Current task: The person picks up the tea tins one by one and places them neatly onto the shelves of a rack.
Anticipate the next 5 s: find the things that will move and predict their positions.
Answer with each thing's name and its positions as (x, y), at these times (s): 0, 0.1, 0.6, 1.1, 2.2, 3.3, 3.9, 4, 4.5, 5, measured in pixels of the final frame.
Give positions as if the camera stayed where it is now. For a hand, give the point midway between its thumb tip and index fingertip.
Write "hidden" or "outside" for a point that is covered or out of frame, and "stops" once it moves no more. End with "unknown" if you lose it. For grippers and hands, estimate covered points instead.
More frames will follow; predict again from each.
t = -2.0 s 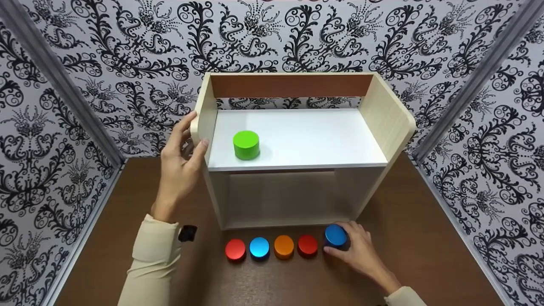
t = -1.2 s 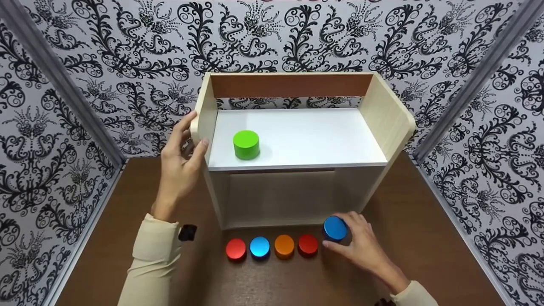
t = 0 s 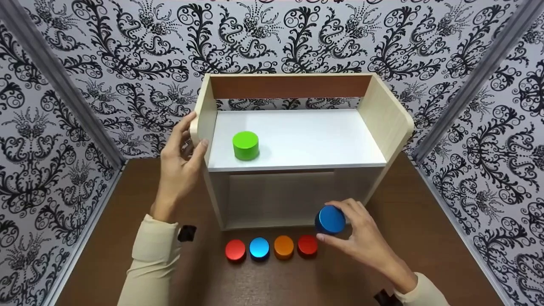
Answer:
dark blue tea tin: (331, 221) (330, 219) (330, 211) (326, 199) (316, 170) (307, 146) (302, 143) (301, 143) (297, 144) (296, 144)
right hand: (322, 224) (323, 223) (323, 214) (317, 202) (309, 174) (300, 149) (296, 146) (294, 147) stops

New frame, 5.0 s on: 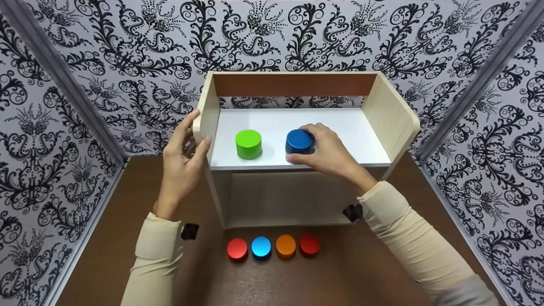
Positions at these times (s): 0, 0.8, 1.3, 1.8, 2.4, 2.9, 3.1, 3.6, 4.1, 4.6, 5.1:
right hand: (294, 146) (294, 146) (293, 146) (297, 144) (304, 143) (308, 146) (310, 147) (316, 150) (320, 159) (323, 167) (325, 181)

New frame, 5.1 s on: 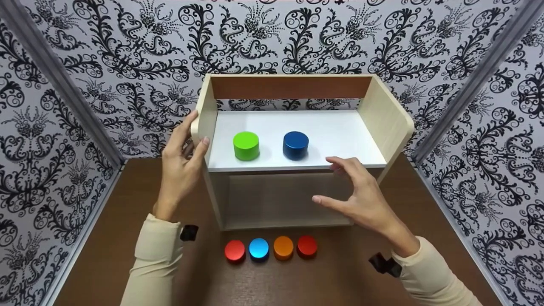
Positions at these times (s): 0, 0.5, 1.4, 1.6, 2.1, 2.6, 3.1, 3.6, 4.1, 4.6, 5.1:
right hand: (322, 182) (321, 196) (317, 216) (316, 220) (313, 230) (312, 240) (313, 247) (313, 251) (311, 254) (309, 251) (306, 250)

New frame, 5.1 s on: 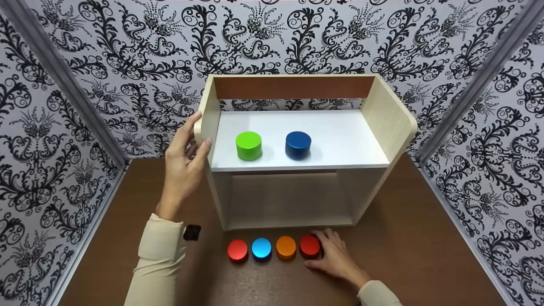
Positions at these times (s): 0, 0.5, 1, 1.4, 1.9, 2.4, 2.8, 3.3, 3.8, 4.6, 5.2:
red tea tin: (309, 247) (310, 247) (311, 246) (313, 247) (316, 244) (319, 240) (322, 235) (326, 230) (330, 222) (339, 204) (345, 189)
right hand: (308, 250) (307, 250) (307, 251) (309, 252) (311, 248) (315, 244) (317, 241) (319, 236) (323, 228) (332, 208) (338, 193)

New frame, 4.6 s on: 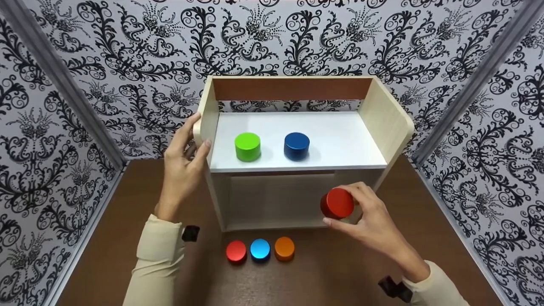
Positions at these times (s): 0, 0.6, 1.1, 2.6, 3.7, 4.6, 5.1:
red tea tin: (337, 204) (343, 189) (348, 170) (347, 143) (344, 143) stops
right hand: (331, 209) (336, 194) (340, 175) (342, 149) stops

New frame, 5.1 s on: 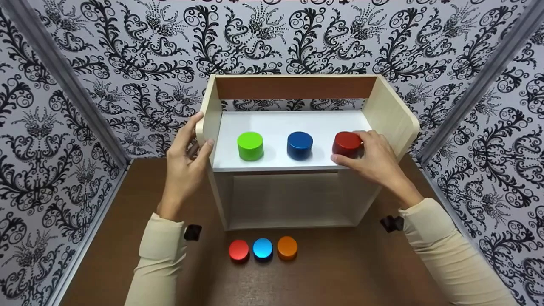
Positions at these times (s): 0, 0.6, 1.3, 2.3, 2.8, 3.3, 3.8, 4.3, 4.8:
right hand: (343, 149) (347, 145) (351, 145) (354, 163) (350, 181) (342, 195) (334, 205) (325, 214) (317, 223)

